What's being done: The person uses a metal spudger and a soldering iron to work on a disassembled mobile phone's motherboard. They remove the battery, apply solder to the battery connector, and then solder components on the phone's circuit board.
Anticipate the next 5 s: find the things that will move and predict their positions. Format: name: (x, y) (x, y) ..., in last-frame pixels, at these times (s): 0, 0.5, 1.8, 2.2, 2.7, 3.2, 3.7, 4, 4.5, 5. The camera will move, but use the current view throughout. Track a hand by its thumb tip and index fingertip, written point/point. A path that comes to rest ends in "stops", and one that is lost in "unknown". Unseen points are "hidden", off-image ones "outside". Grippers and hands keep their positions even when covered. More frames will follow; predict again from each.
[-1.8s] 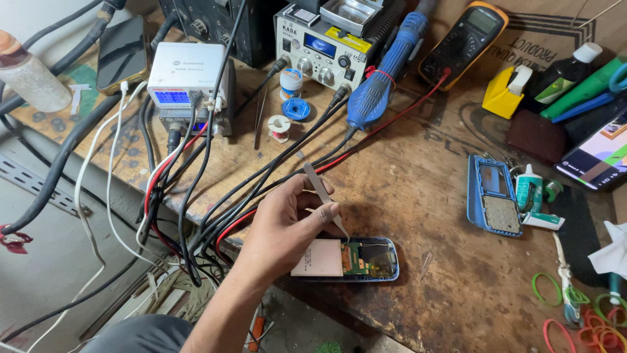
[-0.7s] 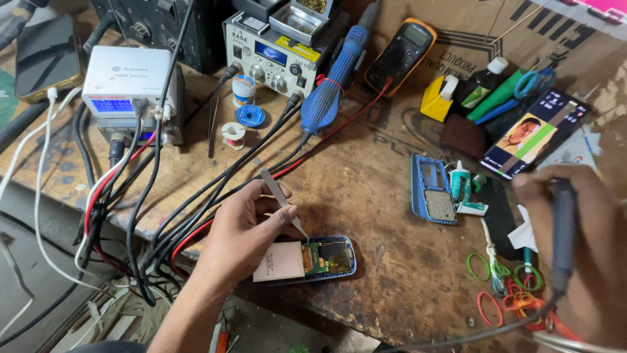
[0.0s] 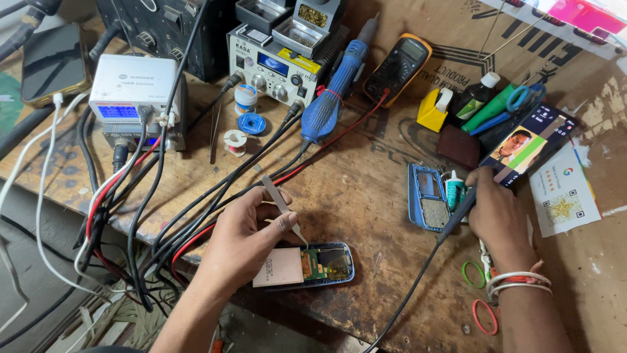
soldering iron: (464, 207) (504, 222) (483, 301) (414, 321) (410, 320) (415, 319) (347, 313) stops
green solder wire spool: hidden (476, 191) (369, 231) stops
right hand: (485, 202)/(477, 180) (467, 208)/(504, 188) (448, 279)/(451, 254) (397, 304)/(405, 297) (391, 303)/(400, 295) (397, 301)/(404, 293) (326, 301)/(338, 286) (326, 299)/(338, 283) (325, 298)/(337, 282) (324, 304)/(340, 288)

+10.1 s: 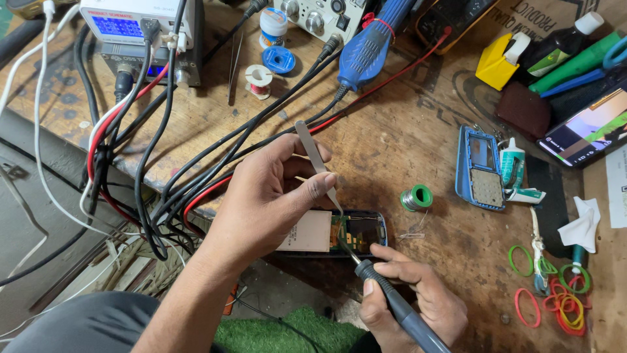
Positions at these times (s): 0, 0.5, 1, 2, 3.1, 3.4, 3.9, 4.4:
soldering iron: (390, 295) (391, 298) (389, 297) (390, 299) (451, 299) (468, 302) (461, 299) (407, 305)
right hand: (367, 284)/(382, 268) (372, 284)/(382, 271) (369, 285)/(382, 269) (370, 287)/(383, 271) (433, 277)/(443, 270) (455, 282)/(461, 277) (439, 279)/(448, 271) (397, 295)/(412, 279)

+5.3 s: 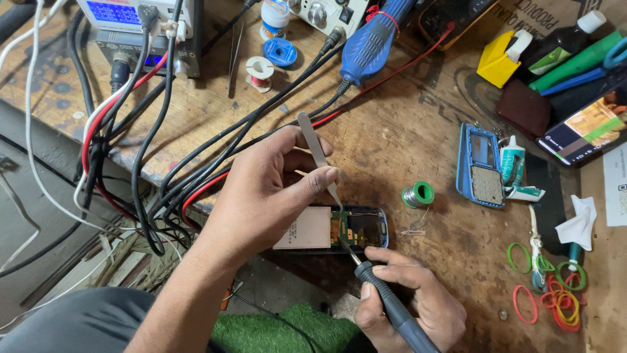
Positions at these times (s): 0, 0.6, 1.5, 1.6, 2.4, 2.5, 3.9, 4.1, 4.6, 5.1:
metal tweezers: (319, 155) (313, 153) (286, 191) (289, 194) (316, 192) (322, 203) hidden hidden (222, 108) (222, 108)
soldering iron: (388, 297) (392, 301) (388, 269) (376, 267) (429, 269) (431, 273) (409, 247) (405, 249) (413, 248) (425, 250)
phone LCD panel with flex cable: (305, 227) (305, 227) (302, 225) (300, 222) (359, 239) (360, 246) (339, 240) (340, 239) (348, 242) (356, 257)
opened phone body with circuit board: (334, 229) (334, 229) (339, 231) (337, 230) (322, 178) stops
left hand: (333, 172)/(330, 149) (326, 169)/(322, 146) (300, 245)/(273, 192) (297, 246)/(276, 194) (348, 277)/(333, 214) (350, 285)/(341, 227) (234, 127)/(246, 97) (233, 121)/(250, 80) (341, 279)/(369, 204) (354, 284)/(377, 221)
right hand: (369, 283)/(385, 269) (374, 284)/(388, 270) (346, 266)/(376, 237) (340, 259)/(368, 229) (364, 273)/(422, 241) (356, 280)/(423, 246) (356, 238)/(393, 215) (355, 237)/(391, 214) (362, 235)/(399, 214) (378, 241)/(408, 213)

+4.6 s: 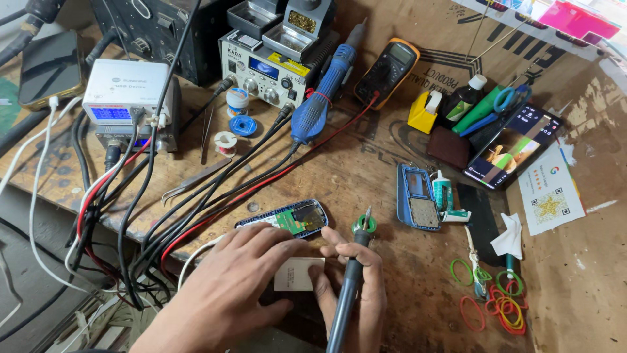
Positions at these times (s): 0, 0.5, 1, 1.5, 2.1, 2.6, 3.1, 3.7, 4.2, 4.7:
soldering iron: (352, 275) (362, 275) (369, 282) (396, 300) (374, 328) (352, 349) (367, 339) (366, 328) (375, 333) (372, 331)
phone LCD panel with flex cable: (298, 275) (307, 287) (316, 299) (307, 303) (297, 322) (288, 327) (284, 322) (278, 314) (277, 309) (259, 304)
left hand: (292, 304)/(305, 240) (307, 310)/(318, 255) (309, 312)/(322, 283) (320, 301)/(300, 271) (306, 314)/(290, 278) (294, 313)/(268, 324) (286, 310)/(252, 335) (284, 288)/(258, 322) (276, 286)/(261, 307) (258, 279)/(239, 300)
right hand: (313, 270)/(337, 248) (325, 272)/(345, 247) (335, 275)/(353, 250) (357, 294)/(379, 268) (363, 322)/(372, 305) (369, 343)/(372, 347) (361, 341)/(356, 319) (348, 316)/(355, 292) (349, 313)/(359, 289) (352, 316)/(361, 292)

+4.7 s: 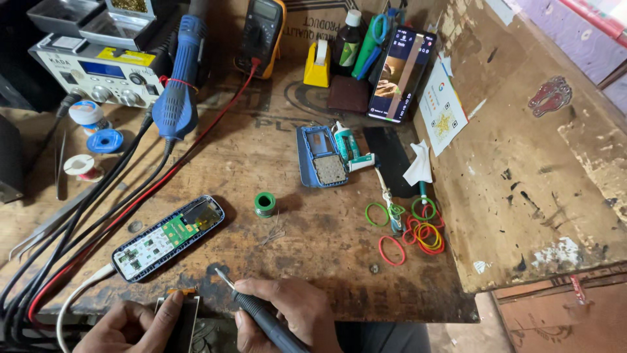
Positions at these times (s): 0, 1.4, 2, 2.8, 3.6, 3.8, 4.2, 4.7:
soldering iron: (265, 321) (224, 334) (223, 331) (224, 320) (224, 318) (222, 320) (223, 321) (226, 325)
phone LCD panel with flex cable: (176, 324) (175, 342) (175, 346) (179, 337) (183, 333) (181, 334) (184, 339) (172, 346)
left hand: (171, 297)/(153, 327) (172, 312)/(156, 345) (172, 315)/(152, 349) (172, 311)/(153, 346) (178, 313)/(155, 345) (176, 310)/(154, 345) (180, 315)/(156, 348) (172, 312)/(147, 351)
right hand: (243, 311)/(244, 284) (212, 326)/(219, 308) (209, 324)/(218, 308) (211, 315)/(221, 299) (205, 313)/(219, 293) (202, 315)/(217, 294) (204, 313)/(212, 291) (206, 317)/(211, 298)

